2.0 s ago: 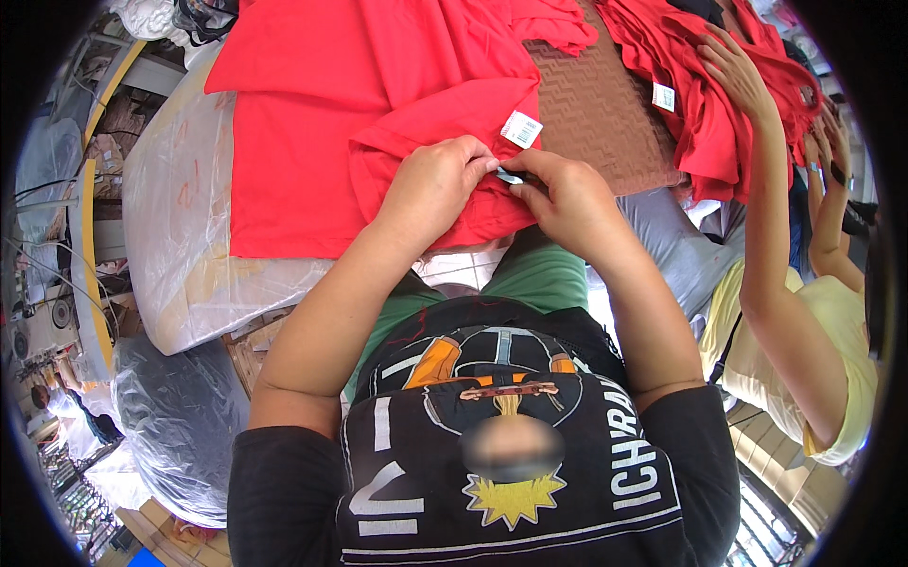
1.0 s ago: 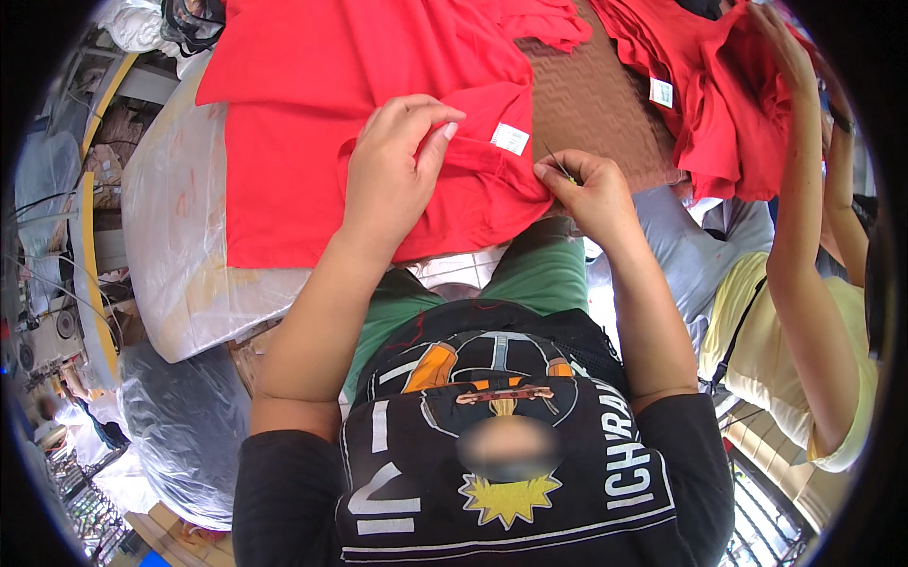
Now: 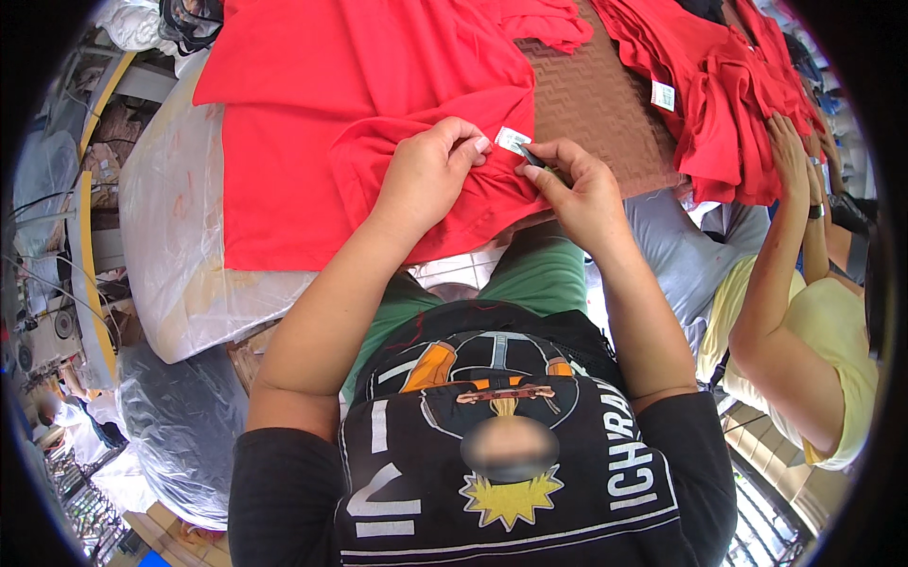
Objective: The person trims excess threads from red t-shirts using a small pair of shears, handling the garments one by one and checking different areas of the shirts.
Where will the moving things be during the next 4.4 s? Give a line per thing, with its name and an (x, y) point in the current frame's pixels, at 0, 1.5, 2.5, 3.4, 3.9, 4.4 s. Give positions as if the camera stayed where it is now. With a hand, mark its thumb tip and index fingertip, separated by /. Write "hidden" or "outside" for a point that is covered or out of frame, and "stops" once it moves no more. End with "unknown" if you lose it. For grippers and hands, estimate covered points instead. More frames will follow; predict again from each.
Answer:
red t-shirt: (372, 122) (365, 115) (357, 113) (373, 114) (376, 100) (367, 106)
small thread shears: (539, 163) (519, 161) (510, 268) (687, 187) (686, 123) (498, 82)
left hand: (479, 141)/(478, 145) (460, 112)/(473, 118) (464, 164)/(481, 175) (487, 251)/(440, 200) (397, 230)/(349, 199) (359, 216)/(351, 185)
right hand: (526, 171)/(527, 153) (509, 168)/(513, 150) (527, 255)/(509, 235) (670, 188)/(668, 150) (651, 103)/(644, 77) (484, 100)/(488, 60)

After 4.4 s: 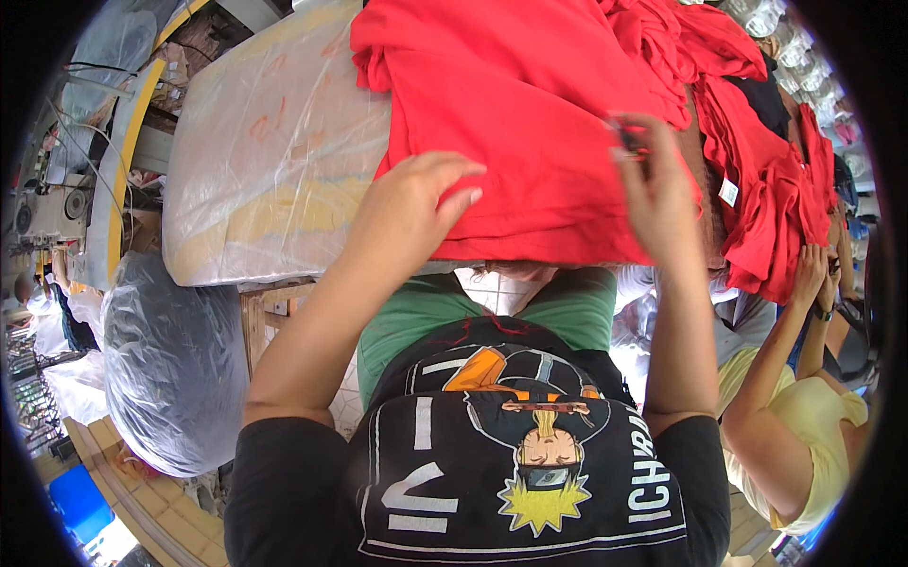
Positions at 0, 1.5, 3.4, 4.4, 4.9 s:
small thread shears: (631, 142) (502, 185) (595, 146) (517, 183) (521, 182)
left hand: (477, 205)/(478, 175) (435, 147)/(444, 151) (399, 170)/(390, 153) (453, 228)/(449, 195) (462, 205)/(458, 188)
right hand: (616, 151)/(628, 121) (497, 195)/(487, 176) (568, 143)/(593, 131) (505, 191)/(509, 170) (506, 192)/(509, 174)

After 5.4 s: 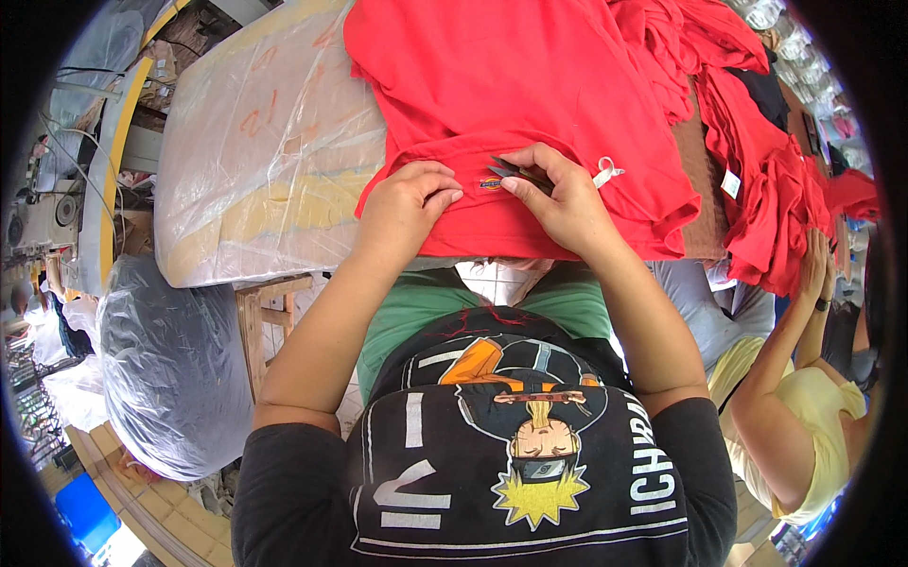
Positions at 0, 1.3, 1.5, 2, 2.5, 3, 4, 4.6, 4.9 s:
red t-shirt: (514, 99) (512, 100) (517, 100) (517, 100) (384, 75) (395, 49) (348, 29) (349, 31) outside
small thread shears: (522, 173) (498, 179) (541, 151) (690, 142) (836, 224) (567, 56) (569, 57) outside hidden
left hand: (458, 198)/(454, 180) (459, 198)/(457, 194) (384, 271)/(390, 260) (409, 167)/(402, 136) (135, 205)/(140, 187) (432, 200)/(422, 175) (206, 194)/(211, 180) (187, 172)/(189, 159) (164, 96)/(169, 88)
right hand: (507, 184)/(509, 165) (500, 187)/(497, 170) (533, 162)/(534, 141) (673, 144)/(682, 118) (841, 183)/(842, 170) (549, 41)/(543, 67) (549, 69)/(544, 63) outside outside

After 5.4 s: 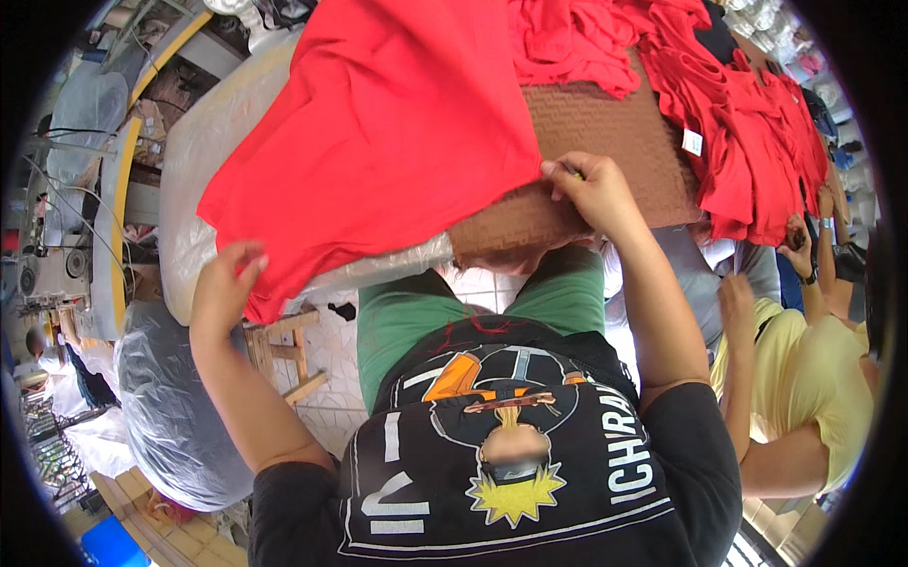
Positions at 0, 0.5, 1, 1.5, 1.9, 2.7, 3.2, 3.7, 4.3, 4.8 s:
red t-shirt: (390, 142) (380, 139) (380, 126) (374, 127) (373, 121) (377, 117) (378, 117) (378, 124) stops
small thread shears: (572, 170) (553, 162) (546, 139) (545, 145) (557, 169) (562, 163) (567, 167) (591, 177) (571, 181) (566, 185)
left hand: (260, 259)/(260, 249) (490, 185)/(487, 168) (457, 159)/(465, 156) (492, 181)/(499, 147) (485, 182)/(490, 156) (493, 156)/(491, 141) (511, 171)/(518, 152) (522, 164)/(520, 162) (519, 167)/(519, 163) (535, 174)/(535, 171)
right hand: (547, 165)/(553, 174) (524, 168)/(521, 148) (507, 142)/(512, 159) (510, 149)/(513, 168) (513, 181)/(508, 169) (514, 174)/(509, 176) (523, 178)/(519, 163) (572, 190)/(578, 164) (562, 193)/(562, 169) (559, 195)/(565, 174)

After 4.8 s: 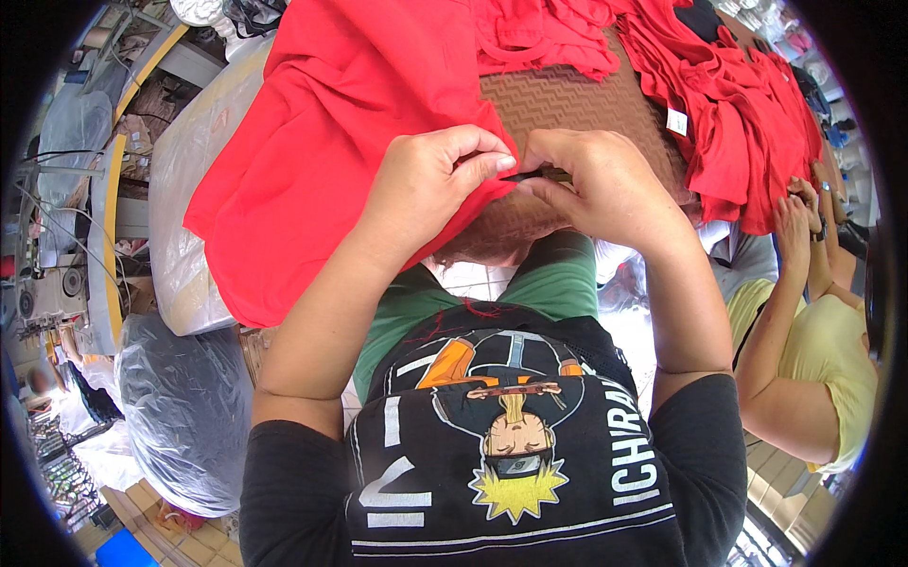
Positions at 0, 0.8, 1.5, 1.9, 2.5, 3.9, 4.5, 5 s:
red t-shirt: (340, 135) (361, 155) (359, 149) (327, 119) (327, 119) (342, 133) (354, 131) (354, 136)
small thread shears: (539, 174) (551, 174) (510, 203) (575, 149) (567, 151) (540, 149) (544, 160) (551, 169)
left hand: (504, 165)/(505, 162) (472, 218)/(469, 203) (472, 207)/(474, 207) (471, 188)/(465, 179) (426, 283)/(420, 270) (468, 229)/(463, 221) (491, 188)/(485, 165) (501, 208)/(490, 167)
right hand: (533, 185)/(538, 163) (523, 186)/(541, 150) (506, 212)/(513, 191) (555, 158)/(570, 139) (537, 154)/(557, 135) (504, 144)/(497, 153) (506, 161)/(502, 174) (512, 172)/(511, 179)

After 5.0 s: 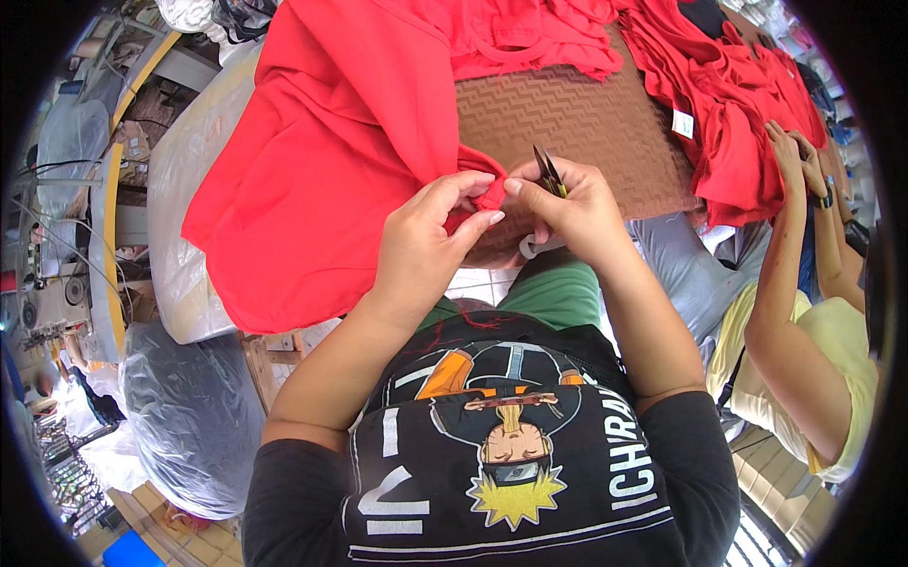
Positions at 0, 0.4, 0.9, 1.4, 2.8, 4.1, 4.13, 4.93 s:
red t-shirt: (338, 156) (339, 160) (334, 162) (325, 160) (317, 162) (353, 156) (350, 156) (272, 128)
small thread shears: (550, 177) (568, 171) (581, 169) (513, 198) (553, 197) (627, 151) (621, 151) (601, 152)
left hand: (498, 219)/(486, 177) (496, 216)/(491, 178) (486, 195)/(481, 199) (479, 178)/(478, 177) (506, 177)/(491, 175) (490, 254)/(501, 216) (490, 257)/(498, 222) (401, 102)/(409, 91)
right hand: (510, 182)/(509, 188) (520, 174)/(517, 178) (531, 174)/(527, 152) (478, 212)/(499, 188) (537, 211)/(547, 188) (610, 163)/(616, 135) (606, 164)/(612, 136) (553, 154)/(552, 110)

